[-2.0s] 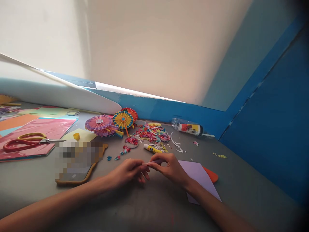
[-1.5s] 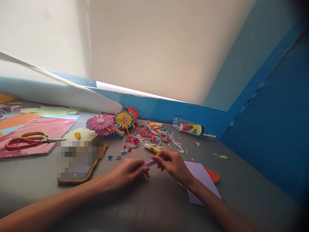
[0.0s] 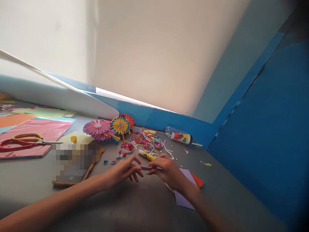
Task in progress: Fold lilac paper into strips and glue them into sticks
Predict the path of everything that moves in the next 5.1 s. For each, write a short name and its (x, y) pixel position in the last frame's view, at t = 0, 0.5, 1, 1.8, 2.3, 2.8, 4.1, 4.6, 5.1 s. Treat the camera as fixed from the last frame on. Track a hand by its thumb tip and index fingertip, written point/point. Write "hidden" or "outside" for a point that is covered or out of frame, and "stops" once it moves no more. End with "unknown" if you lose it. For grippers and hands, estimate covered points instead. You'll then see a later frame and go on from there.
lilac paper sheet: (186, 187) (189, 195) (147, 200) (142, 193) (142, 192) (138, 185) (141, 189) (144, 191) (144, 193)
left hand: (141, 167)/(141, 167) (142, 166)/(144, 164) (140, 160)/(147, 170) (139, 166)/(138, 163) (139, 164)/(137, 166) (138, 163)/(140, 159) (139, 162)/(142, 163) (140, 167)/(141, 169) (140, 164)/(140, 170)
right hand: (150, 170)/(147, 170) (176, 173)/(179, 172) (147, 167)/(146, 163) (145, 168)/(143, 166) (146, 164)/(142, 164) (148, 165)/(139, 161) (147, 166)/(142, 164) (144, 164)/(142, 165) (146, 167)/(141, 165)

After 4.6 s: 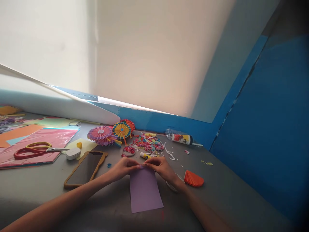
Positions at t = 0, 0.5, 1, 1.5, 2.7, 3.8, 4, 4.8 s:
lilac paper sheet: (145, 189) (146, 190) (145, 184) (144, 186) (142, 180) (141, 177) (142, 176) (143, 170)
left hand: (142, 167)/(143, 170) (141, 164)/(142, 171) (140, 163)/(143, 165) (141, 168)/(143, 169) (140, 167)/(143, 165) (141, 164)/(144, 166) (140, 162)/(144, 164) (140, 160)/(145, 160)

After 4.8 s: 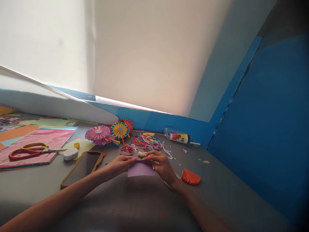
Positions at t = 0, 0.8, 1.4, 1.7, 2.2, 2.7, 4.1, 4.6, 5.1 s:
lilac paper sheet: (141, 169) (139, 167) (139, 166) (139, 165) (139, 168) (140, 190) (139, 193) stops
yellow glue stick: (143, 155) (143, 155) (143, 155) (143, 155) (143, 155) (143, 155) (142, 178) (140, 183) (141, 182)
left hand: (137, 159)/(142, 160) (137, 163)/(139, 160) (137, 162)/(140, 165) (137, 163)/(138, 161) (139, 170)/(139, 167) (141, 189)/(140, 185) (142, 204)/(142, 177) (142, 207)/(143, 179) (141, 207)/(142, 178)
right hand: (147, 160)/(143, 160) (146, 161)/(142, 161) (146, 164)/(142, 163) (144, 164)/(140, 161) (144, 159)/(143, 162) (134, 172)/(134, 167) (142, 183)/(143, 182) (141, 189)/(140, 186) (140, 188)/(139, 185)

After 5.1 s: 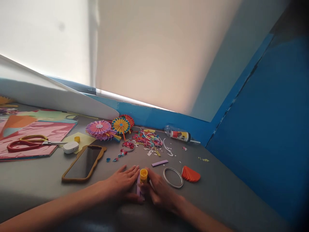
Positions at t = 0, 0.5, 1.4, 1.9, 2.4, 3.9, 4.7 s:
lilac paper sheet: (140, 189) (141, 187) (141, 185) (132, 182) (134, 180) (137, 169) (141, 167)
yellow glue stick: (144, 178) (142, 167) (163, 137) (156, 149) stops
left hand: (143, 202)/(144, 174) (144, 201)/(142, 171) (144, 184)/(141, 170) (137, 182)/(129, 170) (135, 181)/(131, 182) (136, 170)/(134, 172) (140, 170)/(137, 177)
right hand: (143, 184)/(142, 180) (142, 172)/(142, 171) (158, 146)/(158, 136) (153, 154)/(150, 154) (156, 147)/(157, 143) (142, 168)/(137, 168) (146, 166)/(144, 167)

